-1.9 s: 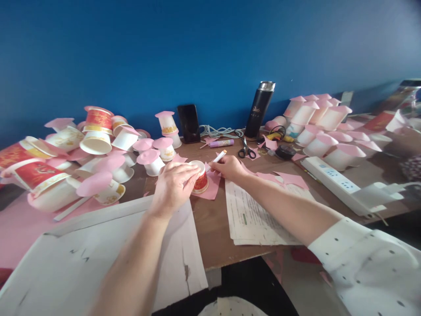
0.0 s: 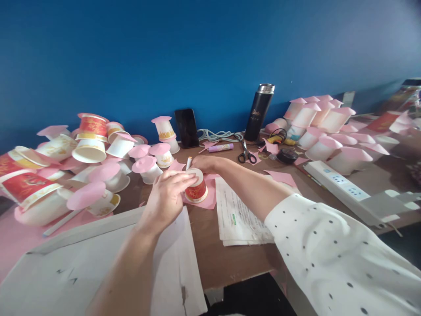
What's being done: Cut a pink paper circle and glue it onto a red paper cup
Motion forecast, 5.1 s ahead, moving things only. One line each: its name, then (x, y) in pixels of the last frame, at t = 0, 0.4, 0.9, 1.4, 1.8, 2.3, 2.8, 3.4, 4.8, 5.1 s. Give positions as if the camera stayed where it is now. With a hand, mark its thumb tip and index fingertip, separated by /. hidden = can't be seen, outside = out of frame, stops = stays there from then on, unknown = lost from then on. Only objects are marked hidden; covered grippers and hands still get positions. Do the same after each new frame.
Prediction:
red paper cup: (195, 186) (195, 185) (196, 185) (195, 183) (194, 187) (195, 186) (195, 186) (197, 184) (216, 154) (211, 155)
white marker pen: (188, 164) (192, 158) (208, 220) (193, 214) (203, 220) (245, 206) (218, 160) (215, 166) (232, 149) (226, 150)
left hand: (179, 186)/(199, 178) (180, 186)/(200, 178) (178, 187)/(200, 179) (180, 186)/(200, 178) (181, 186)/(200, 178) (177, 189)/(199, 179) (180, 186)/(200, 178) (189, 192)/(200, 179) (168, 176)/(170, 167) (177, 183)/(182, 180)
right hand: (190, 175)/(196, 174) (189, 167)/(193, 171) (204, 220)/(190, 213) (193, 213)/(191, 207) (200, 219)/(197, 213) (229, 201)/(218, 189) (212, 159)/(208, 152) (211, 168)/(206, 161) (214, 160)/(225, 146) (210, 164)/(219, 147)

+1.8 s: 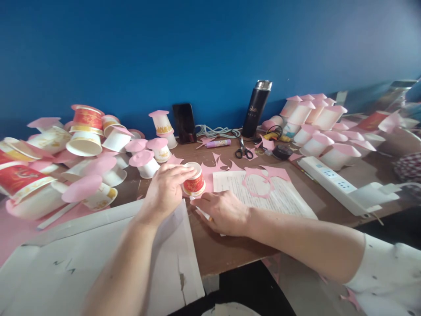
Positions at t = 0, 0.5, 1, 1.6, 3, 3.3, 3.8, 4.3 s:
red paper cup: (193, 180) (193, 180) (193, 179) (195, 178) (214, 149) (209, 149) (194, 163) (163, 169)
white marker pen: (201, 212) (242, 196) (216, 154) (213, 160) (230, 144) (224, 145) (210, 155) (209, 160)
left hand: (180, 179)/(198, 171) (175, 182)/(197, 173) (179, 179)/(198, 171) (188, 185)/(198, 172) (167, 169)/(169, 161) (175, 177)/(181, 174) (176, 173)/(175, 161) (172, 165)/(155, 151)
right hand: (198, 211)/(195, 206) (227, 192)/(216, 180) (210, 153)/(206, 146) (209, 162)/(204, 155) (212, 155)/(223, 141) (208, 158)/(217, 142) (197, 171)/(203, 151) (202, 166)/(199, 153)

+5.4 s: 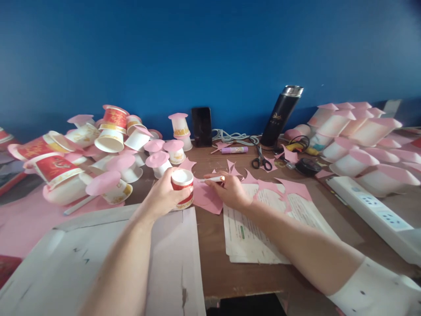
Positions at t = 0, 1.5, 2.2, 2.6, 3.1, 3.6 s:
red paper cup: (183, 189) (184, 189) (184, 189) (184, 188) (184, 189) (174, 172)
white marker pen: (215, 179) (218, 178) (225, 177) (226, 176) (231, 172) (245, 163)
left hand: (192, 187)/(186, 175) (190, 189)/(186, 175) (190, 189)/(186, 174) (189, 189)/(185, 175) (190, 189)/(186, 175) (183, 170)/(169, 154)
right hand: (208, 180)/(204, 177) (211, 178)/(209, 179) (216, 177)/(215, 180) (218, 176)/(217, 181) (221, 172)/(218, 176) (237, 160)/(233, 155)

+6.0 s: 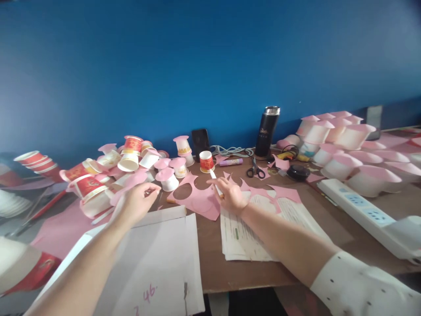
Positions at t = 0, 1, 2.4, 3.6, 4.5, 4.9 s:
white marker pen: (215, 182) (228, 174) (245, 171) (231, 178) stops
pink paper sheet with cutouts: (199, 200) (199, 200) (199, 200) (204, 195) stops
left hand: (159, 191)/(159, 190) (205, 180)/(206, 180) (191, 189)/(197, 182) (211, 220)/(213, 227) (177, 200)/(182, 198) unknown
right hand: (216, 189)/(208, 182) (225, 178)/(223, 168) (240, 169)/(240, 166) (227, 177)/(224, 174) stops

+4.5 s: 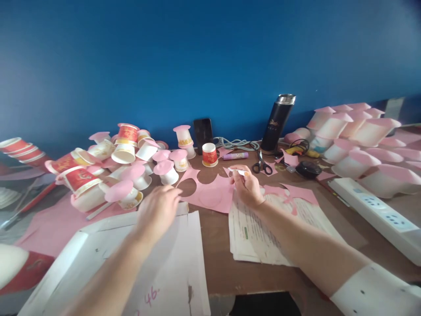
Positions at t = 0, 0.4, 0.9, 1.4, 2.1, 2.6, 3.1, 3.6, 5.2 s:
white marker pen: (239, 172) (239, 173) (240, 173) (236, 175) (237, 173) (227, 161) (207, 171) (207, 171) hidden
black scissors: (261, 164) (261, 164) (261, 164) (261, 164) (261, 164) (261, 164) (261, 163) (258, 157) (227, 177)
small orange pen cap: hidden hidden (215, 164) (216, 170) (218, 173) (212, 167) hidden hidden hidden
right hand: (235, 172)/(231, 170) (235, 172)/(231, 171) (235, 173)/(230, 167) (232, 176)/(230, 171) (235, 168)/(231, 169) (236, 166)/(235, 159) (256, 167)/(263, 167) (258, 162)/(258, 162) (220, 183)/(218, 175)

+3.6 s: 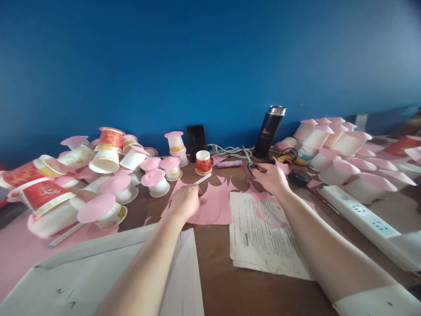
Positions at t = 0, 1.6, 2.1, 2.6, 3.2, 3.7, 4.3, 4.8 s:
pink paper sheet with cutouts: (207, 205) hidden (194, 164) (194, 166) (194, 167) (194, 167) (194, 169) (192, 173)
black scissors: (252, 165) (223, 187) (224, 185) (225, 185) (225, 185) (225, 185) (225, 185) (224, 188)
right hand: (253, 170)/(253, 170) (217, 195)/(214, 186) (219, 192)/(215, 182) (219, 191)/(215, 182) (219, 190)/(216, 181) (219, 191)/(216, 181) (219, 189)/(215, 182) (216, 193)/(215, 186)

